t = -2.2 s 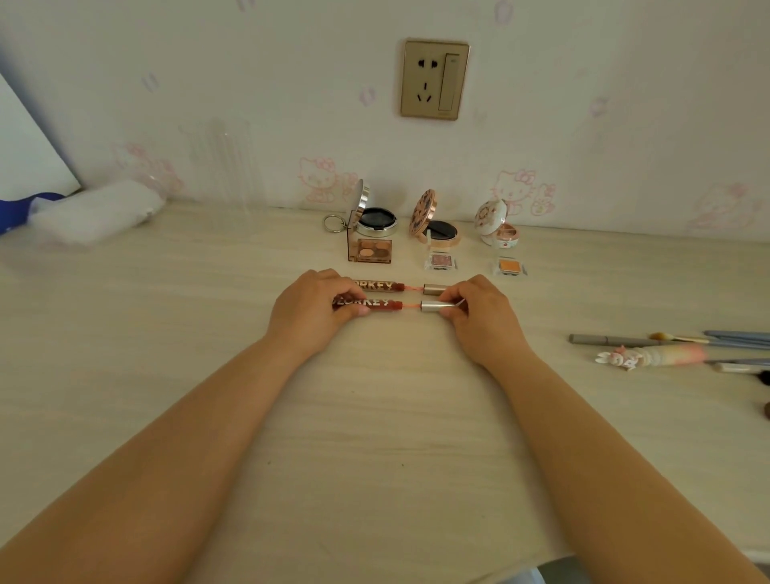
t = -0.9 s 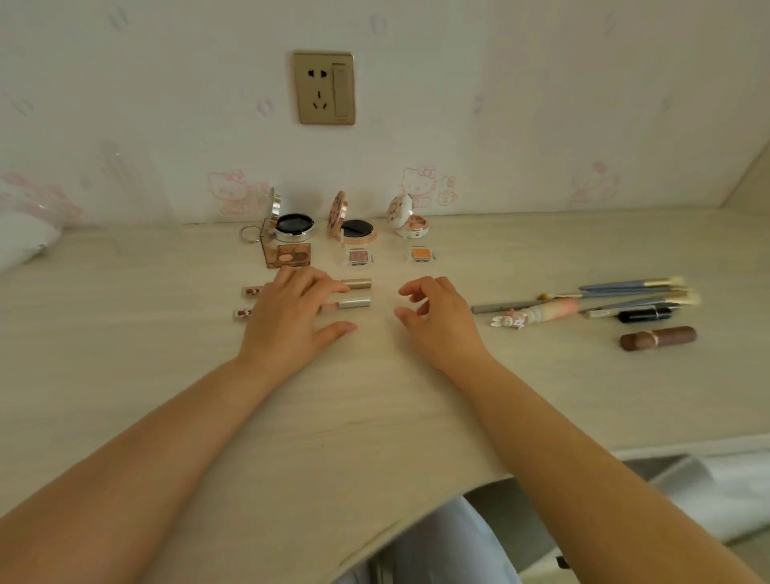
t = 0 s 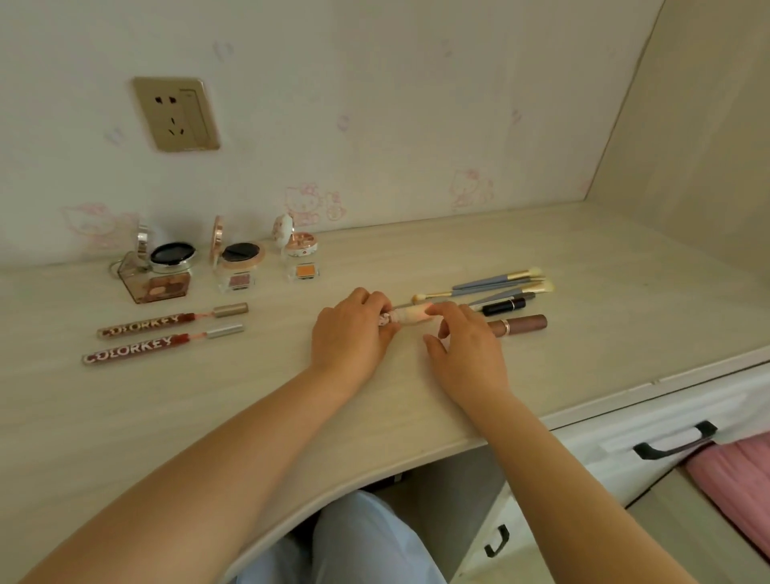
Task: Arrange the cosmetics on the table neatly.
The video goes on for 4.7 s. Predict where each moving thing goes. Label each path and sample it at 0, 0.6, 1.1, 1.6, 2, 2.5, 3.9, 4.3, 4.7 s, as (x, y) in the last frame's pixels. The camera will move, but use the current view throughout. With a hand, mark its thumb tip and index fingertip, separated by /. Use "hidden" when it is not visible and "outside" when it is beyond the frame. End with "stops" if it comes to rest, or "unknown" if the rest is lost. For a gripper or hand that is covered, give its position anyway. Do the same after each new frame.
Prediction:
pink and cream lip gloss tube: (413, 314) (216, 322) (186, 346) (174, 358) (174, 359) (174, 357) (117, 371) (114, 374) (120, 377)
white bunny lip gloss cap: (385, 319) (265, 284) (243, 315) (225, 349) (222, 351) (234, 347) (201, 349) (197, 353) (196, 357)
left hand: (398, 315)/(386, 302) (225, 314)/(220, 288) (194, 337)/(201, 353) (187, 359)/(195, 335) (184, 361)/(193, 336) (178, 352)/(174, 340) (130, 377)/(124, 354) (134, 376)/(114, 338) (147, 388)/(128, 346)
right hand: (425, 327)/(424, 302) (240, 305)/(242, 319) (215, 323)/(217, 333) (220, 322)/(222, 351) (212, 348)/(216, 345) (218, 356)/(218, 341) (185, 357)/(188, 338) (179, 363)/(186, 332) (172, 369)/(183, 337)

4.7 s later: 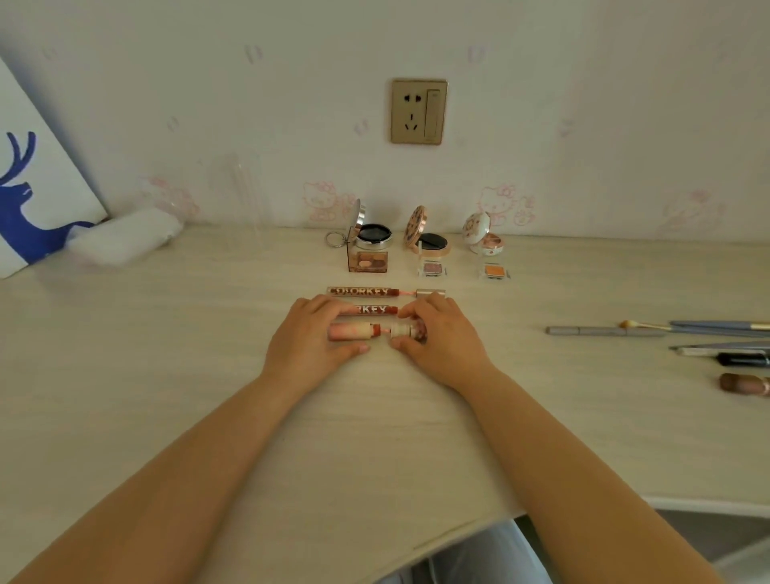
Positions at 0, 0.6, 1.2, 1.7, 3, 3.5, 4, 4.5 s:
brown and rose-gold lipstick: (740, 383) (740, 383) (755, 384) (729, 380) (478, 321) (479, 322) (473, 332) (496, 267)
brown lipstick cap: outside outside outside outside (492, 304) (492, 305) (494, 307) (546, 255)
left hand: (369, 346)/(357, 307) (424, 320)/(424, 293) (742, 387)/(734, 359) (721, 375)/(715, 361) (476, 318)/(478, 337) (480, 319)/(478, 339) (487, 324)/(480, 331) (502, 270)/(497, 267)
right hand: (390, 335)/(397, 309) (478, 308)/(473, 302) outside (761, 394)/(763, 374) (484, 297)/(474, 322) (483, 299)/(471, 324) (484, 299)/(472, 304) (540, 258)/(529, 254)

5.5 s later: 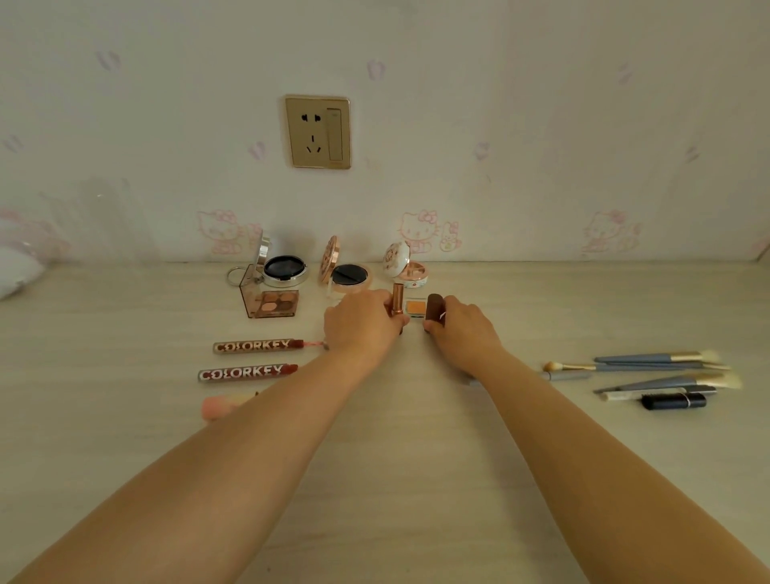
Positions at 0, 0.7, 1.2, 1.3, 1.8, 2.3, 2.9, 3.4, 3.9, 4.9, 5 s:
black lipstick: (659, 402) (659, 402) (665, 404) (662, 404) (516, 369) (427, 381) (419, 387) (425, 387) (420, 384) (406, 329) (405, 331)
black lipstick cap: (692, 401) (692, 401) (702, 408) (698, 412) (553, 358) (447, 374) (443, 380) (440, 378) (437, 372) (441, 333) (438, 334)
left hand: (407, 309)/(395, 304) (626, 387)/(625, 386) (679, 402)/(659, 384) (675, 395)/(656, 378) (533, 367)/(524, 376) (432, 379)/(424, 393) (434, 382)/(425, 405) (434, 383)/(433, 383) (424, 377)/(433, 406) (417, 325)/(404, 321) (416, 329)/(401, 325)
right hand: (425, 317)/(441, 312) (690, 379)/(681, 376) (691, 403)/(685, 385) (669, 408)/(669, 391) (533, 357)/(527, 365) (437, 368)/(425, 385) (438, 370)/(427, 389) (435, 372)/(420, 381) (435, 371)/(422, 378) (438, 328)/(443, 323) (435, 330)/(442, 322)

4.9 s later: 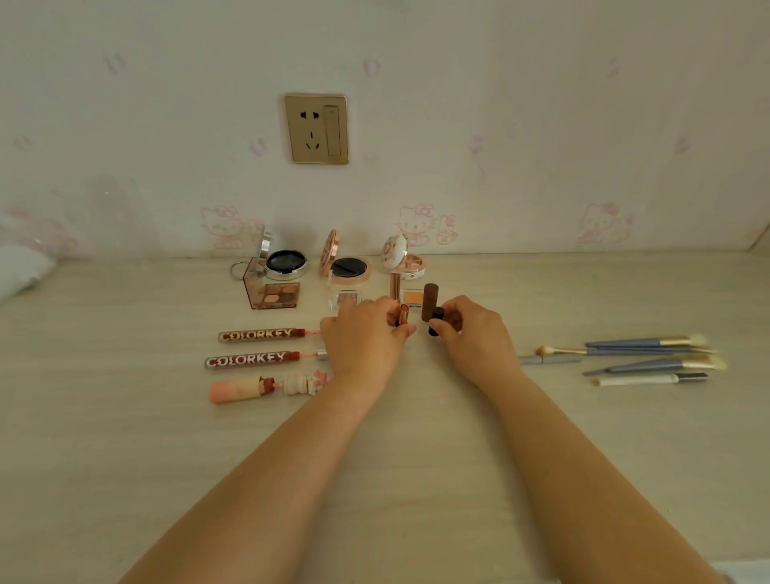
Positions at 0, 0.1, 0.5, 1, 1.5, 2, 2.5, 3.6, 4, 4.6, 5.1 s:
gray eyebrow pencil: (532, 359) (532, 359) (532, 359) (532, 359) (557, 364) (548, 353) (351, 384) (273, 419) (274, 417) (247, 420) (247, 420)
light gray pencil cap: hidden hidden hidden hidden hidden (576, 341) (365, 378) (366, 398) stops
left hand: (414, 313)/(401, 310) (413, 317)/(399, 313) (412, 318)/(395, 314) (485, 363)/(473, 339) (562, 362)/(542, 339) (539, 349)/(530, 351) (350, 378)/(351, 379) (284, 413)/(284, 402) (285, 416)/(286, 401) (300, 436)/(281, 386) (526, 394)/(532, 366)
right hand: (434, 316)/(439, 311) (431, 318)/(438, 310) (430, 321)/(438, 312) (515, 320)/(502, 314) (670, 377)/(652, 373) (593, 348)/(585, 341) (365, 358)/(356, 373) (366, 391)/(360, 385) (365, 393)/(360, 380) (362, 384)/(361, 371) (596, 372)/(575, 362)

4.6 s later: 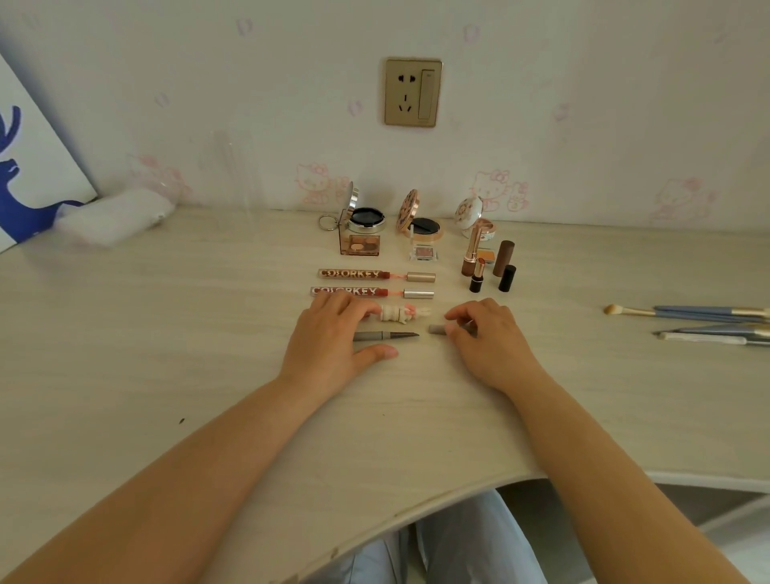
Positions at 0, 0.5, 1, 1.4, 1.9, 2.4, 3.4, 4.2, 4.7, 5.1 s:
white eyeliner pen: (705, 338) (717, 340) (730, 341) (657, 319) (421, 337) (414, 354) (389, 340) (390, 359) (389, 361) (378, 366)
dark gray eyeliner cap: (758, 343) (758, 343) (724, 339) (696, 336) (434, 338) (435, 354) (468, 329) (459, 346) stops
left hand: (399, 349)/(378, 312) (598, 338)/(604, 315) (719, 334)/(699, 327) (657, 303)/(637, 297) (428, 333)/(414, 341) (422, 344)/(416, 351) (390, 327)/(389, 336) (406, 352)/(402, 346) (418, 359)/(408, 338) (425, 365)/(412, 328)
right hand: (446, 318)/(443, 309) (668, 325)/(646, 316) (769, 354)/(744, 343) (702, 337)/(696, 333) (437, 331)/(428, 340) (431, 347)/(419, 353) (471, 325)/(457, 319) (456, 343)/(452, 334) stops

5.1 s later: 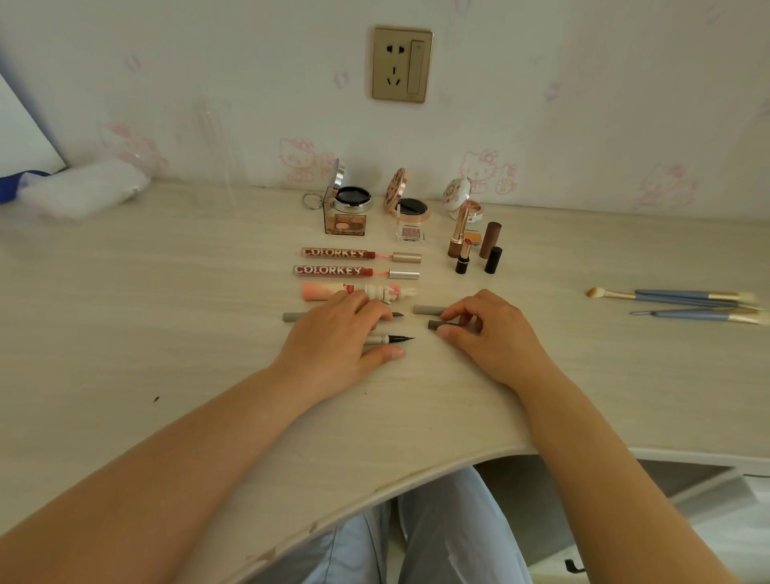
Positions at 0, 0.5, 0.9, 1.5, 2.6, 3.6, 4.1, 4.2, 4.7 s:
small round-tipped blue brush: (646, 297) (646, 297) (646, 297) (657, 297) (555, 324) (539, 297) (538, 318) stops
blue brush with wide angled bristles: (704, 314) (704, 314) (661, 317) (671, 337) (564, 344) (584, 333) (569, 303) stops
blue brush with flat cream bristles: (698, 294) (698, 294) (698, 294) (698, 294) (632, 293) (598, 289) (627, 321) (628, 321) (615, 305)
thin blue detail brush: hidden hidden hidden hidden (626, 325) (579, 288) (611, 336) (613, 336) (604, 321)
left hand: (407, 344)/(396, 307) (501, 310)/(502, 276) (627, 301)/(631, 286) (664, 287)/(672, 283) (564, 311)/(569, 319) (619, 355)/(607, 331) (610, 326)/(596, 295) (623, 337)/(611, 302) (623, 357)/(620, 312)
right hand: (437, 322)/(438, 313) (560, 300)/(556, 305) (698, 314)/(695, 303) (700, 310)/(704, 321) (605, 293)/(621, 301) (588, 284)/(587, 287) (619, 324)/(625, 329) (625, 325)/(640, 329) (616, 300)/(626, 304)

